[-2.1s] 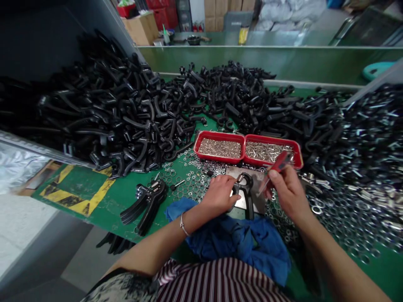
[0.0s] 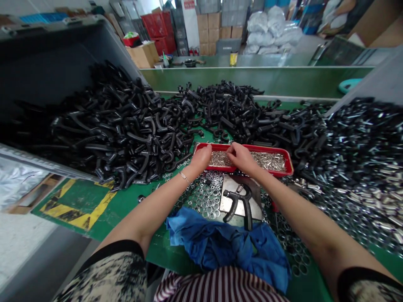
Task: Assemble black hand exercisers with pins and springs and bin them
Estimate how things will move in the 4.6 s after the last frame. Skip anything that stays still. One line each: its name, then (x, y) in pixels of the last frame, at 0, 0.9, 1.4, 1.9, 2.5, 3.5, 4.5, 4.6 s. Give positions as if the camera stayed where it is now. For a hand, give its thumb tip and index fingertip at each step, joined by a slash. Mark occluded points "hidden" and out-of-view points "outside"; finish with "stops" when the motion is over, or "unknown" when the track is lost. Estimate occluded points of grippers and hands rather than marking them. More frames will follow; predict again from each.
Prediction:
left hand: (210, 153)/(210, 153) (242, 195)/(238, 195) (242, 197)/(237, 195) (241, 197)/(238, 196) (241, 199)/(239, 198) (223, 172)/(224, 174) (226, 180)/(229, 181) (227, 182)/(229, 183)
right hand: (230, 153)/(229, 154) (257, 200)/(256, 203) (246, 197)/(248, 200) (248, 197)/(248, 200) (247, 198)/(248, 200) (241, 199)/(240, 200) stops

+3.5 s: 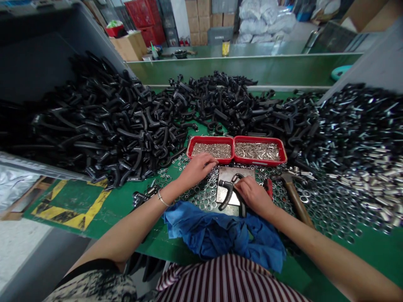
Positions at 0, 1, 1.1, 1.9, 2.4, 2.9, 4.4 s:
wooden-handled hammer: (298, 206) (298, 206) (298, 206) (298, 206) (305, 194) (259, 194) (296, 206)
left hand: (217, 163)/(219, 165) (221, 171)/(224, 172) (222, 173)/(224, 174) (214, 159)/(216, 161) (203, 149)/(204, 151) (213, 153)/(215, 153) (242, 175)/(239, 176)
right hand: (237, 189)/(236, 190) (237, 188)/(237, 191) (238, 188)/(237, 191) (269, 191)/(269, 182) (295, 192)/(302, 192) (257, 192)/(255, 194) (285, 196)/(276, 193)

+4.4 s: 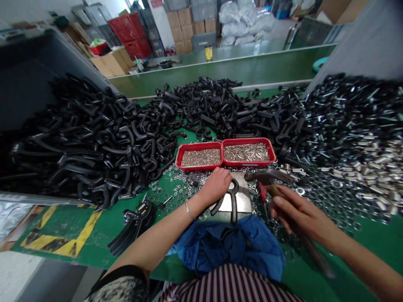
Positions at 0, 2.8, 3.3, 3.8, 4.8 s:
wooden-handled hammer: (285, 208) (277, 231) stops
black slotted exerciser handle: hidden hidden (158, 221) (180, 191) (214, 193)
silver coil spring: hidden hidden hidden (285, 171) (238, 185)
right hand: (272, 199)/(265, 195) (336, 201)/(325, 194) unknown

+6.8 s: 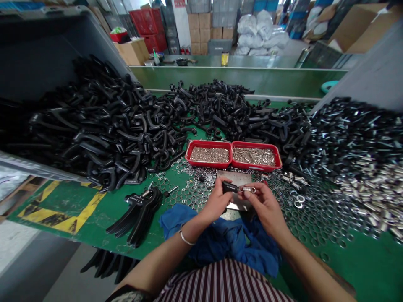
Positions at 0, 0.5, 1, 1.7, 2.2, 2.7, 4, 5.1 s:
black slotted exerciser handle: (230, 188) (226, 201) (219, 211) (206, 214) (178, 186) (215, 192) (231, 189) (229, 199)
silver coil spring: (248, 190) (230, 193) (218, 196) (211, 205) (179, 179) (212, 181) (224, 169) (228, 174)
black-knobbed adjusting screw: hidden hidden hidden hidden hidden hidden (316, 160) (242, 191)
left hand: (232, 194)/(230, 182) (232, 201)/(232, 200) (220, 201)/(220, 204) (215, 213)/(211, 217) (183, 178)/(188, 179) (217, 183)/(218, 185) (237, 169)/(237, 175) (236, 178)/(237, 182)
right hand: (247, 192)/(248, 187) (228, 188)/(226, 186) (188, 172)/(187, 174) (185, 176)/(183, 178) (201, 184)/(200, 181) (224, 194)/(225, 190) (317, 163)/(316, 159) (247, 198)/(243, 192)

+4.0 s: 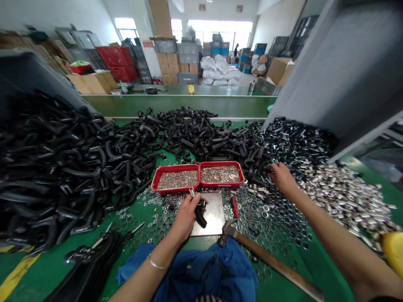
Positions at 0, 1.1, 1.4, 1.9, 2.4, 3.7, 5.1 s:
wooden-handled hammer: (258, 251) hidden hidden hidden hidden (245, 243) (231, 215)
black slotted exerciser handle: (200, 214) (197, 226) (195, 213) (193, 221) (193, 220) (199, 215) (202, 217)
silver coil spring: (192, 193) (195, 198) (195, 199) (195, 214) (190, 211) (212, 208) (211, 208)
black-knobbed adjusting screw: (271, 169) (207, 215) (204, 214) (200, 224) hidden hidden hidden
left hand: (200, 193)/(203, 198) (199, 203)/(202, 206) (198, 204)/(198, 208) (196, 216)/(198, 219) (192, 213)/(194, 214) (210, 174)/(211, 177) (210, 224)/(202, 199)
right hand: (272, 173)/(270, 169) (211, 223)/(208, 216) (204, 216)/(207, 221) (200, 221)/(199, 243) (197, 220)/(199, 233) (247, 242)/(245, 239) (230, 219)/(231, 213)

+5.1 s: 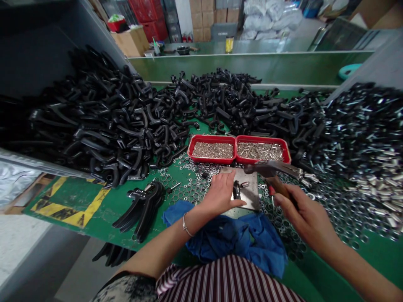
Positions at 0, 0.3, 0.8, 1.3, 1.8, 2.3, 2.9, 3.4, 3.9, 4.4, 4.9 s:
wooden-handled hammer: (286, 195) (273, 196) (270, 198) stops
black slotted exerciser handle: (236, 190) (236, 189) (241, 202) (250, 221) (261, 216) (255, 215) (249, 228) (246, 236) (239, 216) (234, 202) (234, 202)
black hooked exerciser handle: hidden hidden hidden hidden (221, 202) (219, 198) (234, 198) (238, 212) (233, 199) (228, 188) (228, 188)
silver coil spring: (244, 185) (245, 189) (258, 192) (249, 195) (257, 186) (255, 187) (249, 193) (256, 211) (250, 203) (245, 196) (245, 196)
left hand: (244, 199)/(239, 174) (243, 200)/(236, 174) (237, 200)/(235, 180) (180, 155)/(180, 152) (215, 204)/(213, 193) (228, 197)/(228, 199) (242, 198)/(242, 208) (251, 233)/(237, 209) unknown
right hand: (274, 199)/(272, 193) (266, 193)/(265, 194) (249, 196)/(242, 195) (250, 195)/(242, 203) (257, 185)/(246, 185) (256, 191)/(256, 199) (247, 199)/(252, 209) (246, 215)/(245, 220) (258, 167)/(257, 165) (254, 150)/(256, 152) (252, 151)/(253, 152)

